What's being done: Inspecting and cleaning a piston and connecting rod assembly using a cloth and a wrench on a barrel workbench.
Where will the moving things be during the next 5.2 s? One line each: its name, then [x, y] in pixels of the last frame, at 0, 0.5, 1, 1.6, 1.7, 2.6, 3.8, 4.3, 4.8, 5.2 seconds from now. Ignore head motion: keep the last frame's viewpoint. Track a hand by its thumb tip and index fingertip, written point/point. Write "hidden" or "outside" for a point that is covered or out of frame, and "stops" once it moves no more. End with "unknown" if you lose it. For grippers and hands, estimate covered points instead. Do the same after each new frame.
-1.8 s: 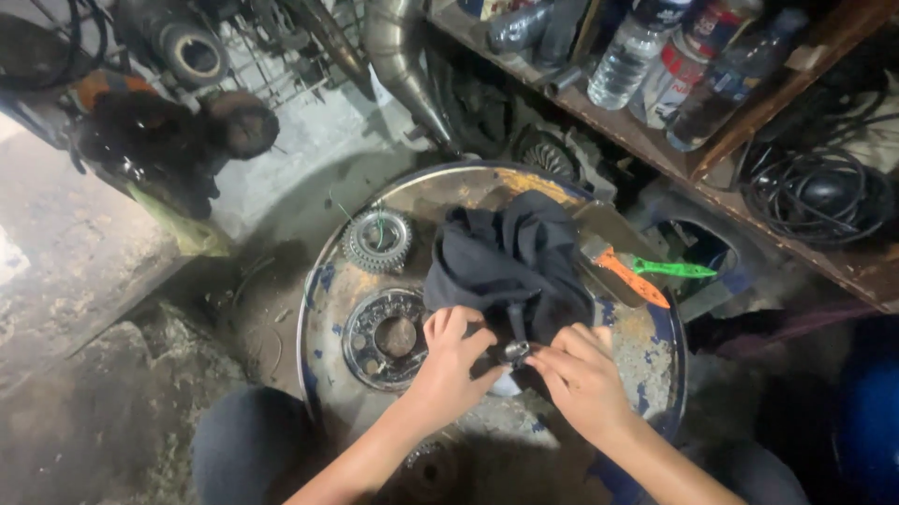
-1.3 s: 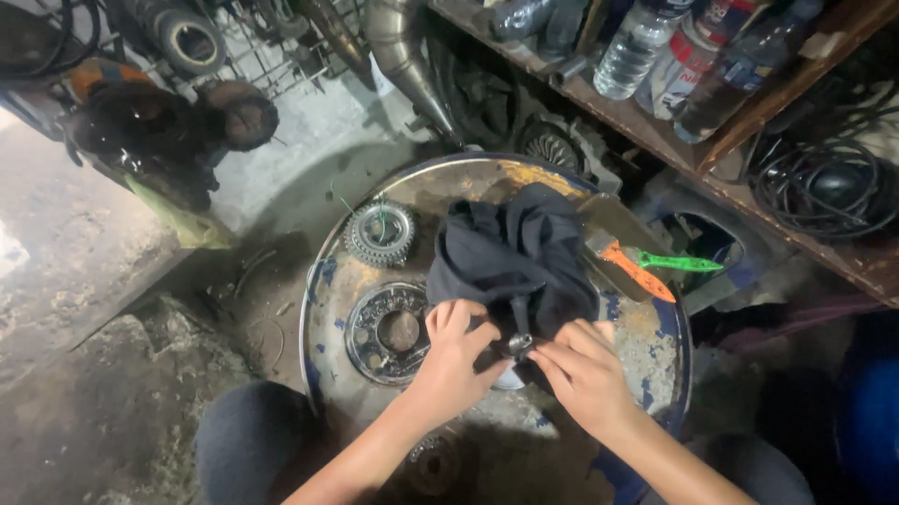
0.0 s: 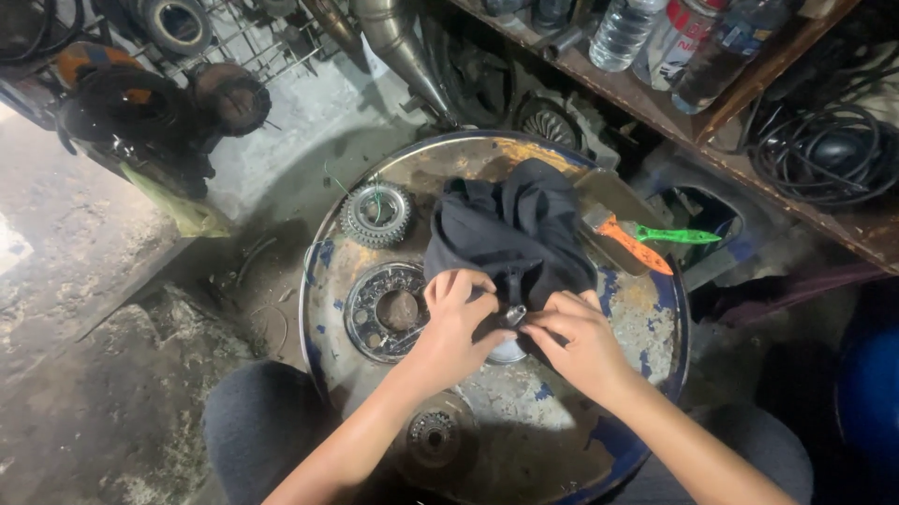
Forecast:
right hand: [523, 324]/[522, 327] [525, 323]/[526, 326] [530, 323]/[535, 328] [526, 321]/[526, 328] [527, 328]/[528, 331] [526, 331]/[523, 334] [526, 332]/[529, 338] [527, 337]/[532, 343] [527, 326]/[518, 322] [528, 325]/[526, 328]

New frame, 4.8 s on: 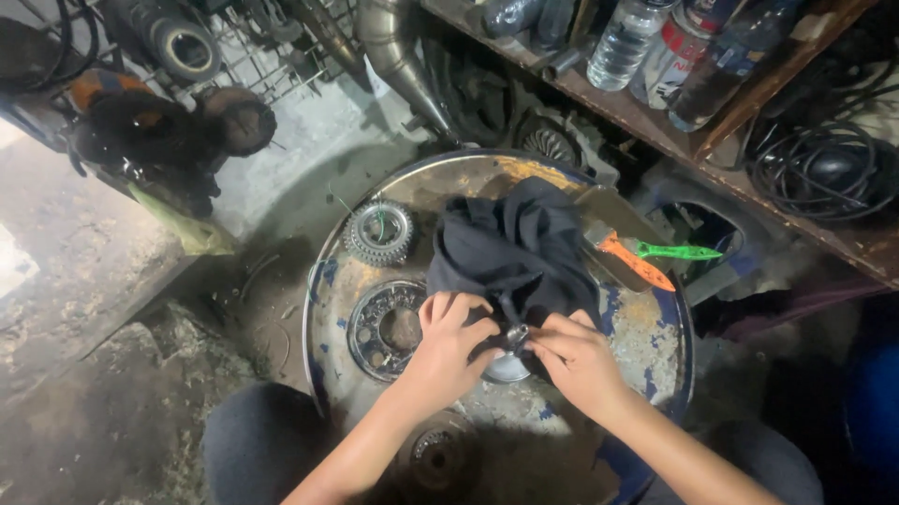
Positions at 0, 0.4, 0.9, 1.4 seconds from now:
right hand: [530, 343]/[520, 339] [530, 342]/[528, 346] [531, 346]/[525, 347] [567, 336]/[564, 300]

